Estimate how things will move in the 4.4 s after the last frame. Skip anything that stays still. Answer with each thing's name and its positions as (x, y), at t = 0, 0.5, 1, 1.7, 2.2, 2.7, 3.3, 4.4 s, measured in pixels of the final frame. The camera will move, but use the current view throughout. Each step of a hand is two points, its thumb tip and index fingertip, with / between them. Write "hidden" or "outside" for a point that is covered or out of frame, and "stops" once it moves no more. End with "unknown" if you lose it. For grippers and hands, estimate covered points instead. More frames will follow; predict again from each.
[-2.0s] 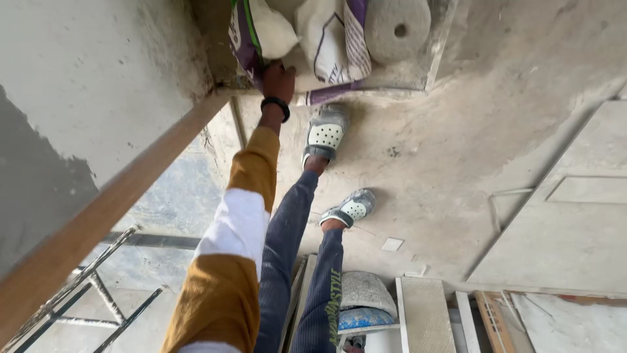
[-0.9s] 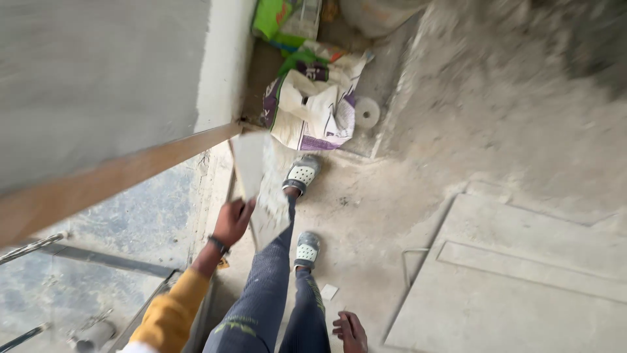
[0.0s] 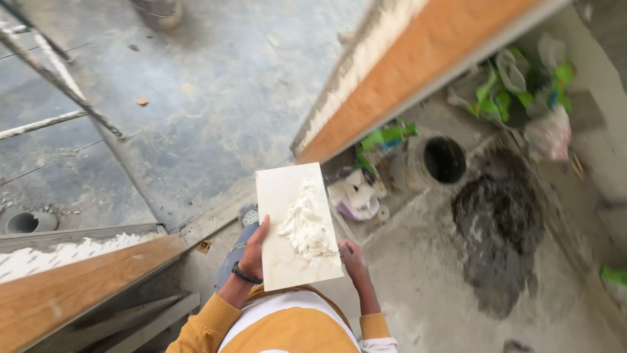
beige tile piece with white putty: (298, 226) (174, 106) outside outside outside outside outside outside
left hand: (269, 220)/(297, 220) (154, 115)/(174, 104) (90, 3)/(103, 2) outside outside outside outside outside
right hand: (341, 247)/(339, 247) (209, 103)/(203, 87) outside outside outside outside outside outside

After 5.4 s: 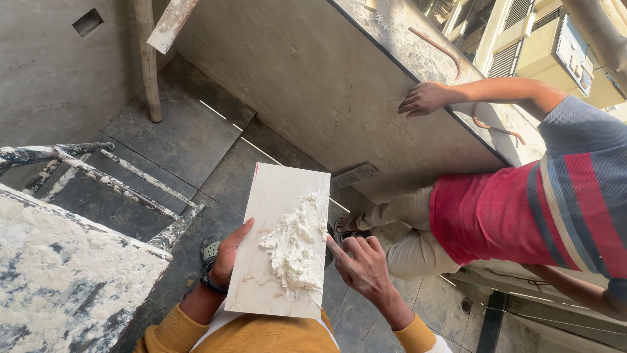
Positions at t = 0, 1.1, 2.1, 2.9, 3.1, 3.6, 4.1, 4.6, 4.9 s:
beige tile piece with white putty: (281, 238) (284, 241) (280, 228) (278, 229) (280, 226) (288, 233) (302, 221) (309, 208) (304, 189)
left hand: (250, 221)/(284, 219) (247, 224)/(280, 219) (246, 218)/(280, 211) (243, 214)/(277, 207) (244, 217)/(279, 212) (253, 218)/(283, 212) (270, 215)/(296, 205) (280, 205)/(302, 194) (275, 183)/(293, 174)
right hand: (338, 258)/(330, 235) (352, 235)/(337, 211) (337, 276)/(314, 254) (349, 245)/(320, 215) (335, 260)/(326, 222) (345, 254)/(327, 224) (357, 239)/(334, 214) (369, 215)/(345, 187) (358, 192)/(347, 173)

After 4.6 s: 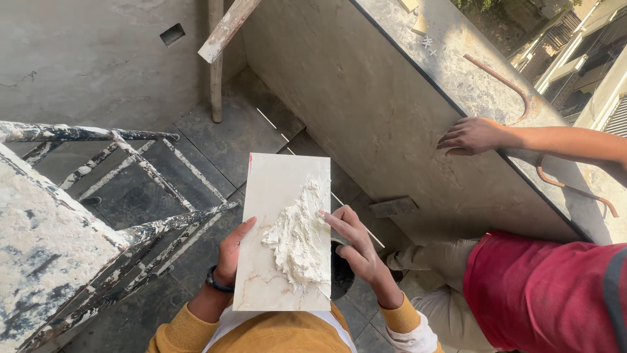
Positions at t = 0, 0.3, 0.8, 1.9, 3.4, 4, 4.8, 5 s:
beige tile piece with white putty: (285, 229) (288, 209) (280, 148) (273, 109) (250, 119) (248, 119) (262, 116) (255, 126)
left hand: (252, 219)/(283, 213) (256, 196)/(283, 190) (254, 137)/(276, 137) (260, 110)/(267, 109) (245, 122)/(244, 117) (242, 124)/(242, 120) (255, 117)/(258, 112) (248, 131)/(243, 129)
right hand: (344, 254)/(321, 216) (348, 225)/(334, 202) (326, 149)/(311, 131) (321, 145)/(316, 143) (307, 136)/(307, 132) (304, 137)/(302, 135) (289, 110)/(285, 105) (283, 118)/(276, 109)

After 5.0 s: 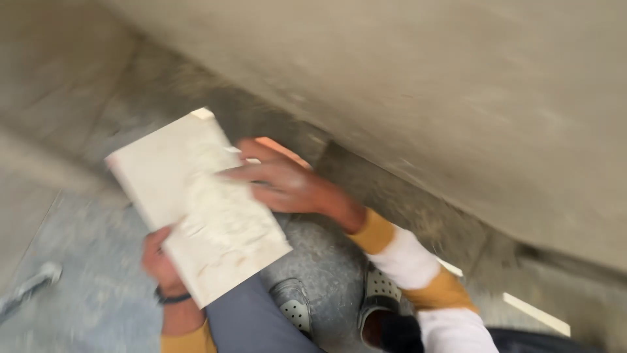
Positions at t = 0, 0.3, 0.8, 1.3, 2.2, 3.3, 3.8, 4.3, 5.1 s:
beige tile piece with white putty: (201, 204) (212, 208) (225, 202) (225, 210) (193, 215) (208, 214) (215, 213) (197, 211) (156, 232)
left hand: (181, 234)/(173, 227) (178, 236)/(194, 209) (186, 227)/(200, 206) (183, 232)/(197, 216) (155, 248)/(176, 210) (170, 239)/(198, 212) (174, 238)/(194, 208) (161, 238)/(178, 209) (129, 272)/(134, 235)
right hand: (258, 188)/(216, 176) (244, 202)/(199, 189) (278, 195)/(249, 188) (281, 218)/(233, 223) (282, 240)/(240, 233) (288, 217)/(253, 200) (252, 212)/(238, 197) (328, 170)/(324, 160) (327, 144)/(326, 142)

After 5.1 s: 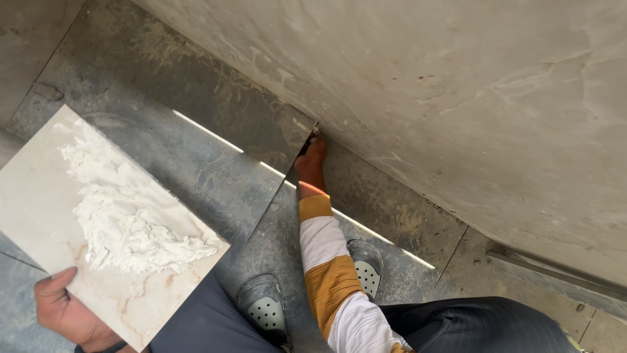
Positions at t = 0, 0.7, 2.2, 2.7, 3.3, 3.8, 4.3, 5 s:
beige tile piece with white putty: (103, 226) (129, 208) (182, 220) (179, 220) (176, 226) (178, 223) (171, 218) (178, 214)
left hand: (62, 276)/(75, 227) (91, 252)/(104, 221) (140, 258)/(152, 233) (139, 260)/(147, 243) (127, 260)/(150, 230) (129, 257)/(150, 227) (120, 251)/(144, 224) (133, 251)/(142, 235)
right hand: (312, 134)/(311, 132) (311, 129)/(308, 132) (209, 210)/(146, 203) (244, 203)/(219, 207) (247, 230)/(212, 191) (210, 211)/(184, 182) (255, 217)/(229, 214) (243, 203)/(198, 194)

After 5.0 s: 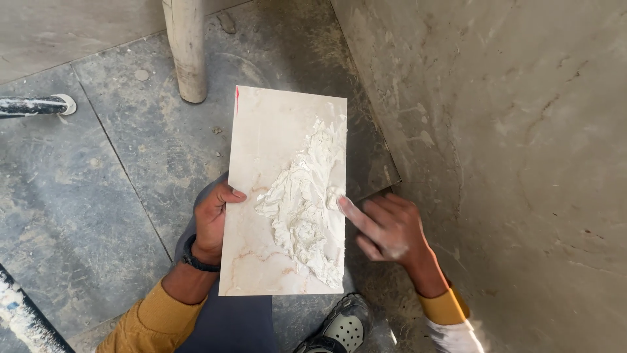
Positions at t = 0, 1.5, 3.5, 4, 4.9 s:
beige tile piece with white putty: (287, 191) (215, 159) hidden (208, 164) (233, 179)
left hand: (236, 197)/(248, 189) (166, 186)/(168, 193) unknown
right hand: (359, 224)/(341, 196) (386, 205)/(387, 198) (388, 210)/(388, 200) (388, 194)/(388, 193) (387, 198)/(387, 197)

